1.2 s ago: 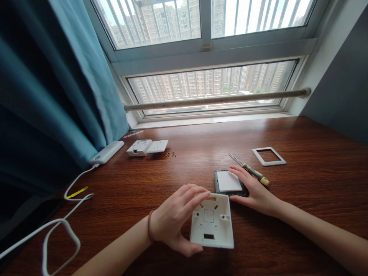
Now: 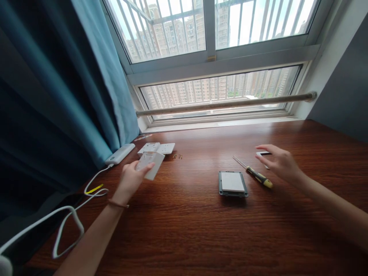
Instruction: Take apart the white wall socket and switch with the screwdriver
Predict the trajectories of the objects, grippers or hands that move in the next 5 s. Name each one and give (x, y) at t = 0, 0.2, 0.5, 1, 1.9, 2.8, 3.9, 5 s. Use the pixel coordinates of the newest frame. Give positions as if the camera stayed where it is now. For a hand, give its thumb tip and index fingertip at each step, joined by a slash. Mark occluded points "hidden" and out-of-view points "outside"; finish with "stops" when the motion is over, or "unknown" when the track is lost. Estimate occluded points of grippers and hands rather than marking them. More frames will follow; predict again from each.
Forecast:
white plastic mounting box: (144, 169) (138, 166) (135, 170) (134, 169) (130, 171) stops
white rocker switch with grey base: (232, 183) (232, 183) (232, 183) (232, 183) (232, 183) (231, 184) (229, 180) (154, 170)
white square switch cover frame: (267, 158) (271, 159) (271, 159) (268, 153) (231, 178) (232, 181) (230, 180) (155, 169)
right hand: (258, 158)/(257, 151) (269, 157)/(270, 158) (264, 164)/(264, 161) (263, 161)/(263, 158) (245, 194)/(241, 165) (245, 197)/(241, 165) (241, 198)/(237, 169) (237, 209)/(234, 176)

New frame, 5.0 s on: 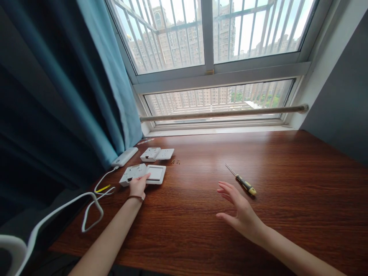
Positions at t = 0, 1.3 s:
left hand: (152, 174)/(149, 176) (161, 178)/(144, 174)

